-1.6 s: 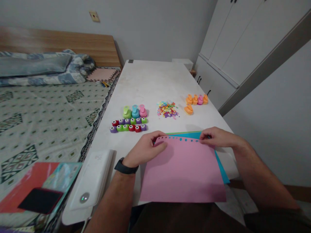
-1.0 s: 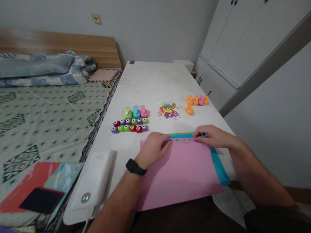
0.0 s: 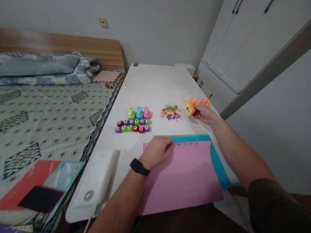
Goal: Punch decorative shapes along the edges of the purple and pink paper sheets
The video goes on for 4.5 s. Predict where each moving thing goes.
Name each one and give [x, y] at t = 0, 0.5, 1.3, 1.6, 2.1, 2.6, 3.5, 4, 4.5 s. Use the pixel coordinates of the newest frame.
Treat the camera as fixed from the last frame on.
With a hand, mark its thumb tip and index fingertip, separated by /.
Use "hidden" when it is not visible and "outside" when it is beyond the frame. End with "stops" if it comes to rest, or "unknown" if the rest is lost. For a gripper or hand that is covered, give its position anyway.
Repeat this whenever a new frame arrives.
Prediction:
orange craft punch: [190, 109] [189, 110] [177, 110] [176, 109] [176, 108] [177, 108] [194, 112] stops
right hand: [192, 105]/[190, 108] [191, 106]/[188, 109] [175, 103]/[178, 108] [174, 102]/[176, 108] [175, 100]/[177, 107] [176, 100]/[178, 107] [191, 108]/[196, 112] [192, 104]/[197, 105] [146, 107]/[150, 102]

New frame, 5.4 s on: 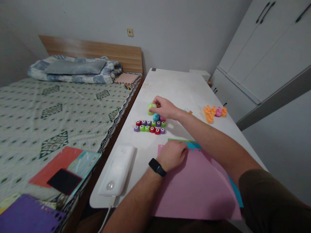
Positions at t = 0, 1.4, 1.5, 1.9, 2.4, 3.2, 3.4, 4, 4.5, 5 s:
pink paper sheet: [194, 181] [188, 170] stops
large light green craft punch: [152, 109] [211, 132] [210, 132] [210, 132] [210, 131] [209, 137] [209, 138] stops
left hand: [186, 150]/[186, 153] [182, 143]/[180, 146] stops
right hand: [150, 110]/[153, 107] [213, 131]/[208, 125] [212, 132]/[208, 125] [212, 130]/[208, 124] [212, 130]/[208, 124] [210, 136]/[205, 130] [210, 137]/[205, 131] [208, 137]/[205, 133] [207, 138]/[208, 133] [207, 139]/[214, 135]

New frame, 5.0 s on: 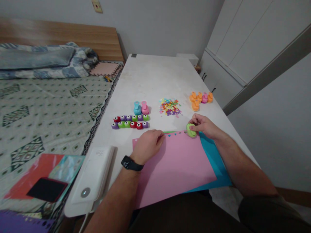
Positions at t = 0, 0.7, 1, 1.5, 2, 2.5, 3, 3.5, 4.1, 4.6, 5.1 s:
pink paper sheet: [171, 164] [171, 165] [171, 164] [170, 165] [168, 163] [166, 165] [165, 168] stops
large light green craft punch: [191, 130] [194, 132] [193, 129] [193, 131] [193, 130] [196, 122] [198, 117] [195, 116] [194, 115] [194, 125] [188, 123]
left hand: [164, 136]/[164, 138] [193, 139]/[184, 127] [199, 135]/[189, 131] [196, 135]/[188, 130] [185, 135]/[181, 131] [179, 133]/[178, 134] [178, 135]/[178, 137] [177, 136]/[177, 137] [176, 137]/[176, 137] stops
right hand: [189, 129]/[197, 124] [190, 129]/[198, 123] [190, 130]/[197, 124] [188, 129]/[196, 125] [188, 127]/[195, 124] [194, 115]/[200, 116] [198, 111]/[202, 113] [199, 110]/[199, 111] [198, 107]/[192, 111] [193, 114]/[194, 118] [187, 112]/[189, 116]

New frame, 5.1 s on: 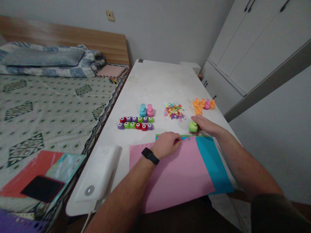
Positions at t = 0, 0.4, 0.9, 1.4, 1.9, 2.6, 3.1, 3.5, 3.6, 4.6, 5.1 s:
large light green craft punch: [193, 127] [192, 119] [207, 115] [205, 113] stops
large blue craft punch: [143, 110] [143, 110] [143, 110] [143, 110] [143, 110] [143, 110] [142, 112] [152, 99] [159, 102] [197, 130] [197, 130]
right hand: [191, 116]/[193, 121] [193, 110]/[195, 115] [206, 109]/[209, 112] [205, 109]/[206, 111] [203, 109]/[206, 111] [155, 105]/[159, 101] [137, 108]/[144, 106] [150, 97]/[156, 96] [158, 100]/[164, 97] [199, 127]/[198, 124] [200, 127]/[199, 124]

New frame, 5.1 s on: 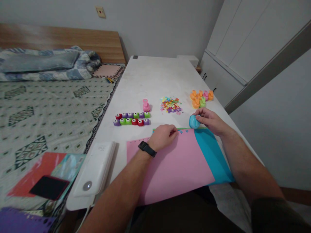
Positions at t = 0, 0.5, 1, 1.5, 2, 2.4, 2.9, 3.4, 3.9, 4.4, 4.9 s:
large blue craft punch: [194, 122] [195, 122] [193, 127] [192, 130] stops
right hand: [197, 118]/[196, 115] [197, 117]/[197, 115] [191, 124]/[192, 121] [189, 124]/[187, 122] [185, 122]/[186, 125] [185, 121]/[186, 126] [189, 122]/[186, 125] [189, 122]/[186, 125] [189, 122]/[186, 126] stops

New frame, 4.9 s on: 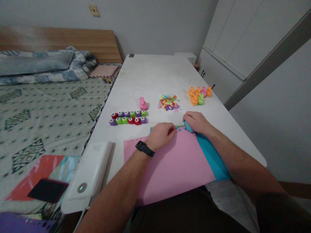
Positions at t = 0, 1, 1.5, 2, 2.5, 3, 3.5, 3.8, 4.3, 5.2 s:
large blue craft punch: [189, 127] [198, 114] [194, 109] [178, 105] [183, 105] [176, 103] stops
right hand: [185, 117]/[184, 122] [200, 104]/[196, 107] [198, 99]/[196, 103] [177, 96]/[179, 99] [186, 94]/[184, 100] [175, 99]/[177, 104] [175, 104]/[175, 102] [179, 98]/[179, 99] [177, 96]/[178, 99] [176, 95]/[178, 101]

